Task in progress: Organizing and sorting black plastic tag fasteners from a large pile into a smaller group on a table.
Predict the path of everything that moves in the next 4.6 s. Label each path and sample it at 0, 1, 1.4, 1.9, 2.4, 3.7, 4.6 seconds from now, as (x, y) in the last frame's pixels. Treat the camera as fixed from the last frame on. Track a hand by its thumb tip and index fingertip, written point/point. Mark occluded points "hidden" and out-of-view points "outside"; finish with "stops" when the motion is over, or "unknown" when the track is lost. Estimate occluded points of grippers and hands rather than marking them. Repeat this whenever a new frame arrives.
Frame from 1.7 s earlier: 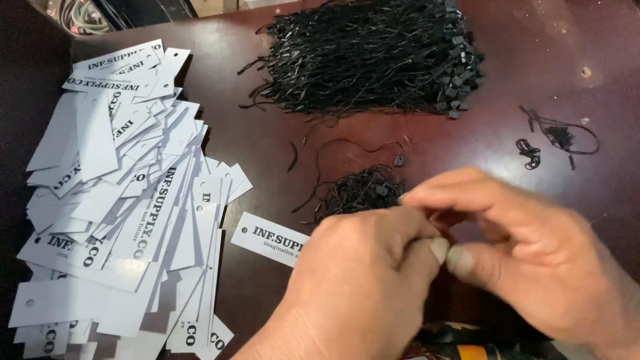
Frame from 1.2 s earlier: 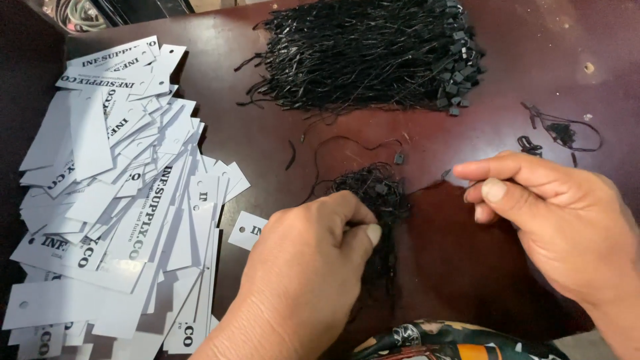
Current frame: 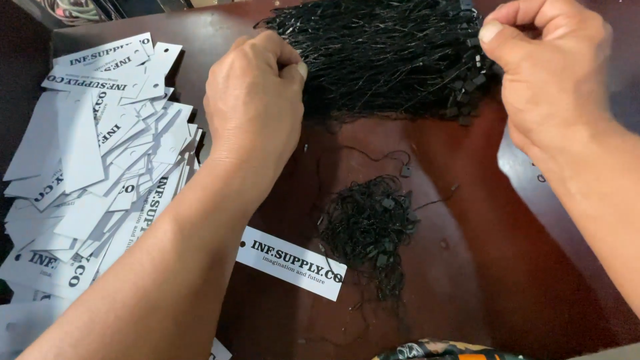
tangled clump of black tag fasteners: (368, 226) (368, 226) (382, 220) (382, 211) (403, 211) (399, 241) (404, 249)
black string tag fastener: hidden hidden hidden (458, 226) (451, 216) (466, 207) (469, 214)
left hand: (293, 68)/(296, 76) (321, 179)/(328, 167) (362, 237)/(372, 222) (464, 253)/(461, 221) (428, 230)/(429, 239) (422, 226)/(416, 246) (472, 250)/(431, 166)
right hand: (483, 30)/(488, 25) (463, 184)/(459, 171) (421, 230)/(420, 226) (476, 230)/(471, 216) (473, 230)/(465, 223) (519, 194)/(510, 195) (490, 210)/(491, 209)

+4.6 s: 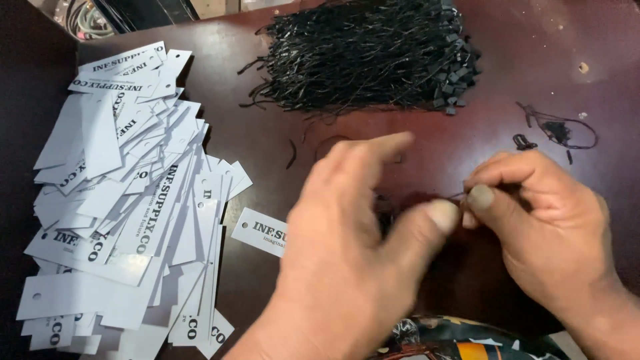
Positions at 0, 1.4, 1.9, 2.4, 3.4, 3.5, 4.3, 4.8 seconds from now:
tangled clump of black tag fasteners: (385, 215) (385, 215) (379, 240) (368, 252) stops
black string tag fastener: (455, 196) (451, 186) (436, 220) (437, 198) (390, 53) (390, 55) (384, 66) hidden
left hand: (442, 208)/(407, 141) (456, 198)/(454, 212) (367, 278)/(368, 290) (373, 237)/(374, 244) (299, 72)/(280, 95) (297, 71)/(283, 93) (291, 82)/(291, 100) (285, 101)/(286, 103)
right hand: (473, 190)/(475, 190) (497, 173)/(501, 168) (509, 166)/(511, 165) (519, 155)/(521, 155) (487, 20)/(492, 30) (480, 25)/(487, 39) (472, 42)/(472, 36) (501, 43)/(503, 25)

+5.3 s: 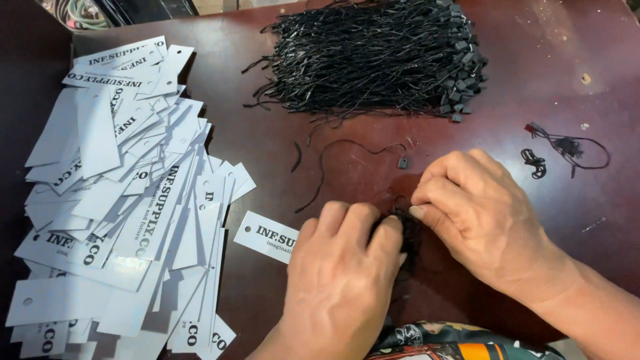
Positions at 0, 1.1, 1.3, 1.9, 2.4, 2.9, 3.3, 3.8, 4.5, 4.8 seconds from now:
tangled clump of black tag fasteners: (398, 240) (381, 255) stops
black string tag fastener: hidden (465, 205) (457, 193) (448, 191) (486, 183) (548, 203) (444, 193) (422, 191) (416, 171) (409, 101)
left hand: (404, 240)/(391, 224) (421, 229)/(405, 241) (440, 196)/(438, 223) (382, 178)/(400, 170) (438, 211)/(438, 242) (468, 223)/(477, 240) (370, 216)/(389, 221) (315, 217)/(322, 224) (303, 193)/(316, 190) (301, 121)/(302, 137)
right hand: (412, 202)/(420, 203) (501, 185)/(496, 171) (480, 193)/(468, 188) (489, 187)/(481, 181) (535, 164)/(544, 151) (495, 199)/(519, 161) (510, 168)/(515, 160) (511, 172)/(514, 161) (526, 149)/(539, 137) (521, 77)/(532, 66)

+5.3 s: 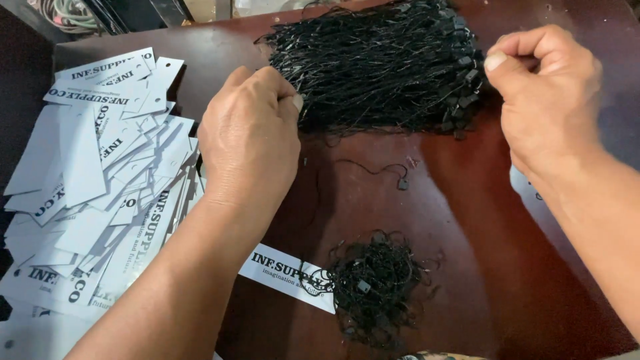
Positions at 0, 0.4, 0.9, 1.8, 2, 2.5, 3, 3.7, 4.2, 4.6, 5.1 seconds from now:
tangled clump of black tag fasteners: (373, 285) (373, 285) (373, 285) (406, 258) (409, 257) (403, 253) (407, 250) (427, 275) (401, 281) (392, 285) (345, 256)
black string tag fastener: hidden hidden hidden hidden hidden hidden (455, 217) (459, 267) (463, 236) (473, 210) (476, 227)
left hand: (285, 101)/(286, 109) (279, 95)/(289, 105) (347, 215)/(342, 207) (385, 286)/(381, 259) (370, 270)/(370, 289) (375, 266)/(371, 272) (374, 267)/(368, 273) (445, 324)/(430, 240) (386, 259)/(387, 263) (370, 287)/(386, 266) (445, 260)/(443, 276)
right hand: (493, 59)/(496, 52) (485, 60)/(489, 55) (462, 193)/(460, 190) (444, 230)/(441, 214) (445, 226)/(436, 210) (444, 232)/(432, 219) (483, 224)/(471, 214) (458, 270)/(475, 279) (542, 226)/(543, 202) (509, 212)/(523, 197) (520, 205)/(537, 195)

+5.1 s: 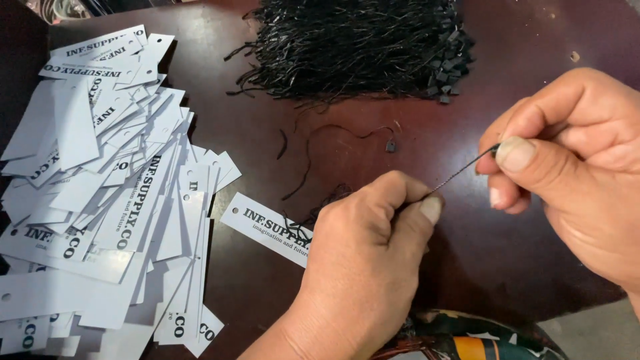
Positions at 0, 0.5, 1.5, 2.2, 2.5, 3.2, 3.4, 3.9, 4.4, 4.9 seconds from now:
tangled clump of black tag fasteners: (335, 215) (376, 259) (376, 259) (376, 259) (376, 259) (376, 259) (392, 254) (406, 249) (379, 256) (379, 256)
black string tag fastener: (460, 172) (512, 149) (426, 158) (382, 51) (378, 41) hidden hidden hidden hidden hidden
black string tag fastener: hidden hidden hidden hidden hidden hidden hidden (438, 205) (526, 195) (475, 152)
left hand: (431, 206)/(430, 222) (441, 215)/(449, 232) (360, 179)/(365, 198) (276, 77)/(275, 93) (274, 69)/(278, 80) (312, 111)/(318, 107) (371, 208)/(378, 195) (390, 219)/(390, 185) (537, 289)/(543, 294) (432, 233)/(437, 244)
right hand: (502, 146)/(519, 136) (587, 131)/(639, 66) (498, 141)/(493, 134) (481, 12)/(485, 17) (470, 13)/(474, 10) (413, 204)/(395, 195) (406, 214)/(398, 212) (450, 210)/(454, 200) (540, 150)/(510, 141) (556, 124)/(537, 112)

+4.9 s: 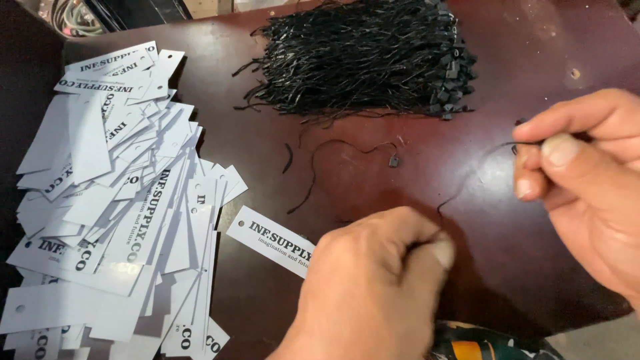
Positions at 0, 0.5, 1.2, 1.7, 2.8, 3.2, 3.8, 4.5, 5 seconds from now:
tangled clump of black tag fasteners: (382, 272) (382, 272) (382, 272) (382, 272) (393, 275) (395, 265) (399, 230) (404, 202) (400, 213)
black string tag fastener: (475, 172) (454, 163) (403, 190) (388, 107) hidden hidden hidden hidden hidden
black string tag fastener: hidden hidden hidden hidden hidden hidden hidden (447, 175) (460, 164)
left hand: (433, 251)/(439, 262) (429, 191)/(448, 209) (324, 210)/(333, 224) (277, 129)/(290, 144) (385, 246)/(378, 239) (384, 258)/(367, 266) (384, 221)/(367, 240) (394, 204)/(378, 211) (421, 187)/(413, 199)
right hand: (555, 146)/(537, 132) (501, 157)/(487, 150) (502, 172)/(500, 167) (502, 80)/(508, 75) (461, 190)/(455, 181) (418, 264)/(414, 259) (413, 241)/(433, 251) (466, 172)/(479, 162) (498, 136)/(512, 137)

